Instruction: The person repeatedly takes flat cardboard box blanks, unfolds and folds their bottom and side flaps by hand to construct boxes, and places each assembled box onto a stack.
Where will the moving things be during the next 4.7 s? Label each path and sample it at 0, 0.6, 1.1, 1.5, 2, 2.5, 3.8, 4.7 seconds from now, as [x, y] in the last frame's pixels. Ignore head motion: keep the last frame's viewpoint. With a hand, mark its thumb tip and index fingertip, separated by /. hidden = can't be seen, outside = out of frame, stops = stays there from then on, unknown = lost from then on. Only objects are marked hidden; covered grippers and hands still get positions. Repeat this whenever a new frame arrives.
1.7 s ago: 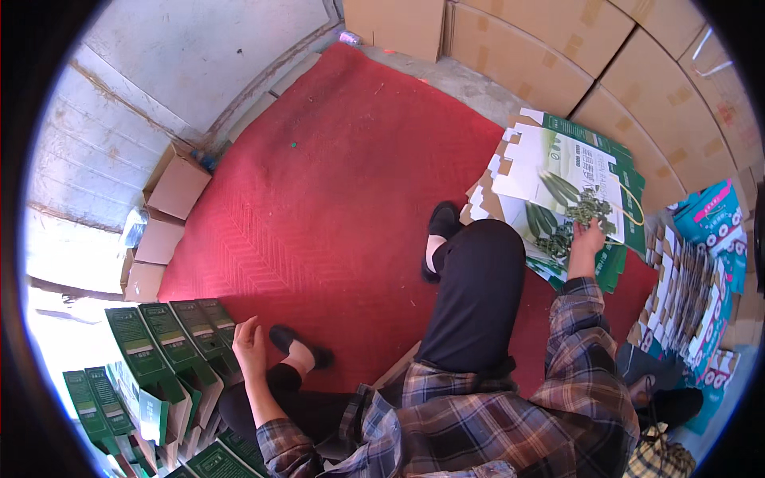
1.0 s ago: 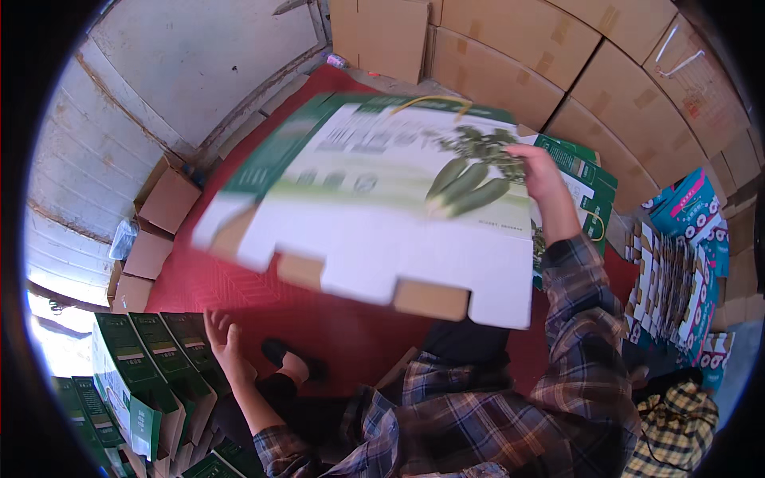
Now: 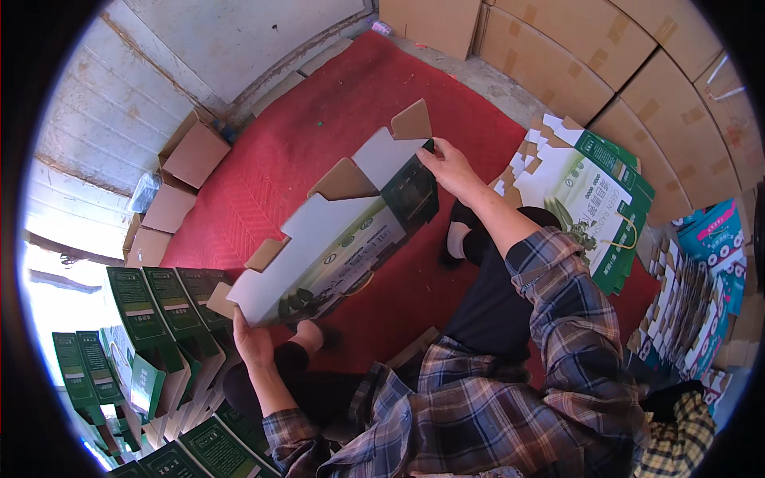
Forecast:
green and white radish gift box: [335, 239] [339, 249] [340, 252] [334, 243] [335, 247] [352, 245] [344, 251] [346, 246]
left hand: [236, 307]/[242, 290] [269, 314]/[261, 295] [272, 316]/[265, 304] [247, 310]/[248, 299] [241, 313]/[218, 296] [268, 271]/[264, 254] [291, 327]/[272, 290] [340, 302]/[316, 273]
right hand: [417, 147]/[421, 141] [387, 186]/[430, 126] [406, 187]/[424, 132] [433, 202]/[416, 160] [440, 204]/[423, 163] [443, 209]/[428, 168] [409, 228]/[405, 208] [409, 252]/[397, 216]

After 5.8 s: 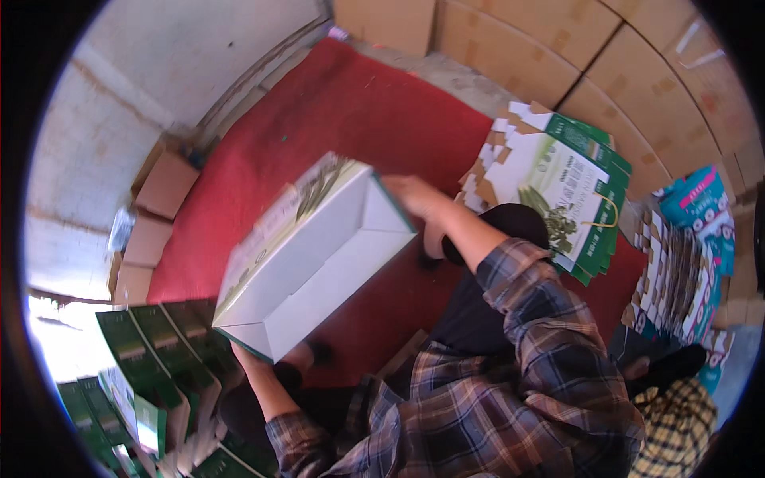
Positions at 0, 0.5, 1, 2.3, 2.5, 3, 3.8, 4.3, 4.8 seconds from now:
green and white radish gift box: [311, 257] [303, 250] [327, 259] [332, 270] [330, 276] [329, 275] [332, 261] [305, 259] [107, 280]
left hand: [229, 314]/[241, 298] [274, 316]/[263, 306] [261, 308]/[269, 300] [301, 317]/[286, 298] [289, 308]/[281, 295] [328, 321]/[307, 286] [334, 316]/[313, 283] [315, 301]/[282, 282] [115, 354]/[118, 339]
right hand: [381, 175]/[372, 184] [389, 208]/[381, 201] [404, 211]/[397, 205] [375, 216]/[379, 205] [385, 240]/[377, 210] [398, 241]/[372, 229] [394, 244]/[369, 226] [403, 237]/[387, 207] [413, 222]/[395, 196]

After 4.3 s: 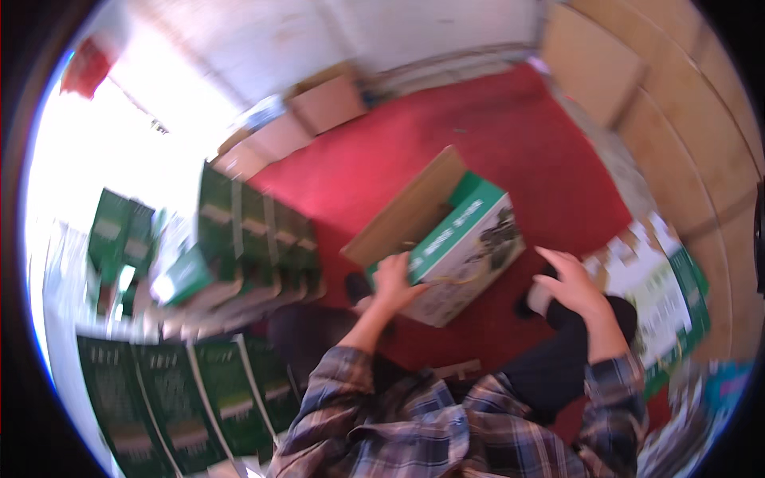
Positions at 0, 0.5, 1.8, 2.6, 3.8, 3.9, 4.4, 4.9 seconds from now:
green and white radish gift box: [442, 245] [259, 143] [174, 196] stops
green and white radish gift box: [651, 293] [651, 293] [651, 293] [656, 307] [709, 240] [690, 211] [505, 187] [459, 233]
left hand: [424, 284]/[407, 251] [218, 206]/[227, 196] [190, 253]/[177, 247] [369, 288]/[372, 268] [385, 278]/[389, 262] [385, 276]/[388, 260] [336, 235]/[334, 219] [343, 249]/[343, 233]
right hand: [538, 278]/[539, 246] [548, 270]/[545, 242] [631, 241]/[632, 225] [615, 342]/[629, 322] [737, 247]/[739, 232] [730, 236]/[733, 221] [622, 212]/[619, 190] [562, 203]/[585, 182]

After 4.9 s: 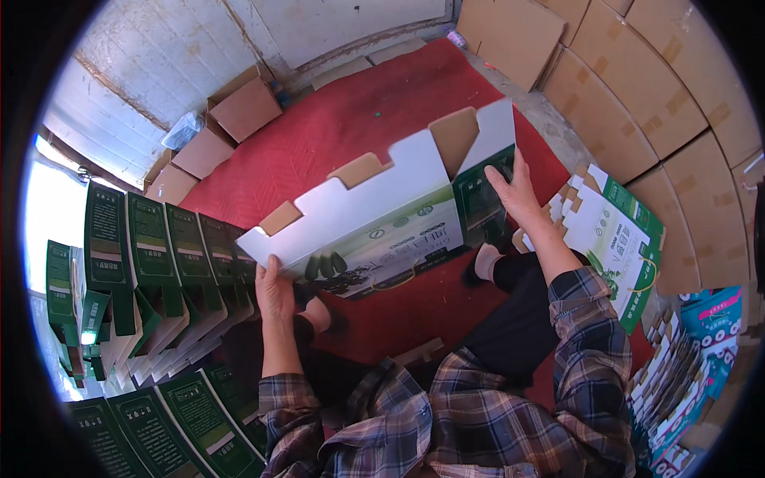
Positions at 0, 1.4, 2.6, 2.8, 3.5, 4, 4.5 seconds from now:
green and white radish gift box: [382, 215] [380, 229] [382, 237] [383, 240] [390, 252] [391, 243] [372, 230]
left hand: [271, 255]/[269, 239] [314, 265]/[283, 240] [327, 271]/[325, 258] [332, 257]/[304, 226] [301, 235]/[298, 232] [307, 260]/[309, 252] [300, 268]/[311, 266]
right hand: [487, 165]/[509, 141] [478, 191]/[469, 155] [441, 209]/[448, 179] [440, 225]/[445, 175] [461, 179]/[467, 174] [470, 182]/[465, 199] [459, 216]/[459, 213]

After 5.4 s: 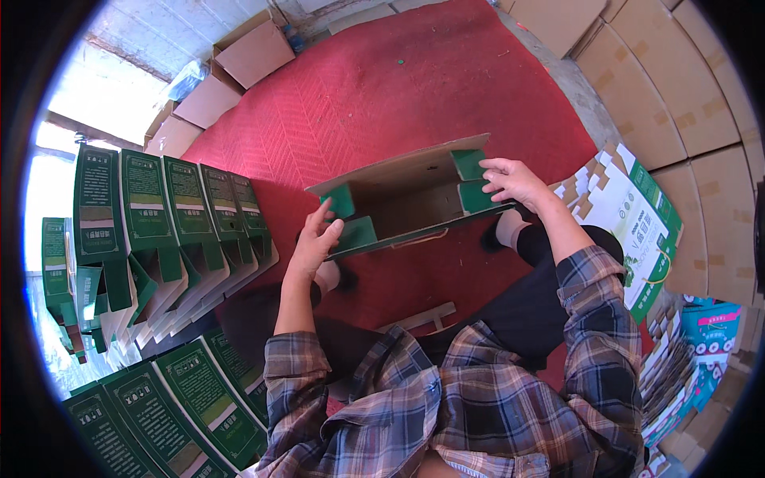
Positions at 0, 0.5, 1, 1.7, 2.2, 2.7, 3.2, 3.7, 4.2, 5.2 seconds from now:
green and white radish gift box: [406, 201] [403, 199] [405, 199] [412, 195] [361, 180] [112, 80] [46, 223] [60, 207] [54, 197] [50, 202]
left hand: [341, 218]/[328, 199] [343, 222]/[334, 202] [375, 243]/[368, 205] [386, 244]/[380, 200] [354, 213]/[331, 196] [50, 191]/[64, 165] unknown
right hand: [487, 169]/[483, 161] [478, 174]/[479, 155] [478, 214]/[465, 178] [481, 216]/[467, 172] [527, 175]/[520, 140] [530, 170]/[524, 145] [520, 172]/[516, 150] [522, 174]/[520, 151] [594, 151]/[589, 137] [613, 260]/[605, 260]

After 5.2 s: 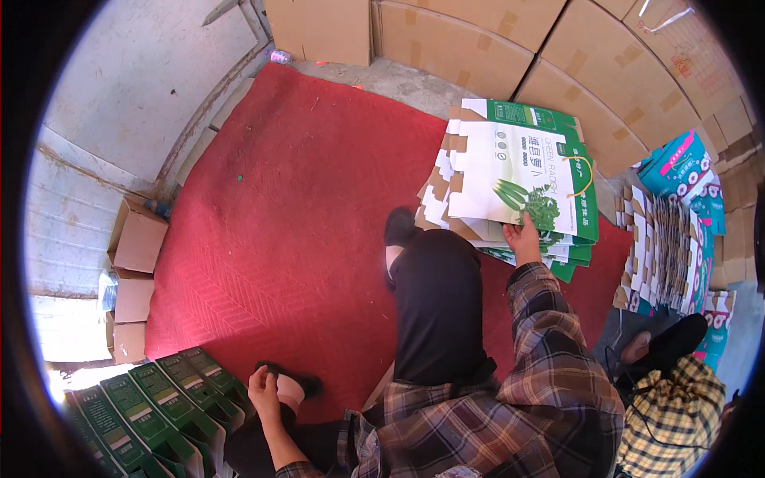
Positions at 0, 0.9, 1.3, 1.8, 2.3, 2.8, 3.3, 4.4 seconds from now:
green and white radish gift box: [520, 170] [354, 181] [301, 298] [267, 322] [260, 332] [261, 335] [253, 330] [260, 337]
left hand: [270, 373]/[266, 365] [234, 359]/[218, 345] [201, 399]/[195, 385] [217, 373]/[212, 367] [232, 378]/[217, 370] [240, 383]/[230, 377] [210, 388]/[197, 385] [266, 375]/[251, 356]
right hand: [526, 209]/[520, 213] [483, 132]/[463, 128] [345, 189]/[337, 201] [338, 182]/[336, 189] [297, 249]/[326, 181] [316, 246]/[316, 188] [338, 256]/[312, 218] [318, 294]/[306, 250]

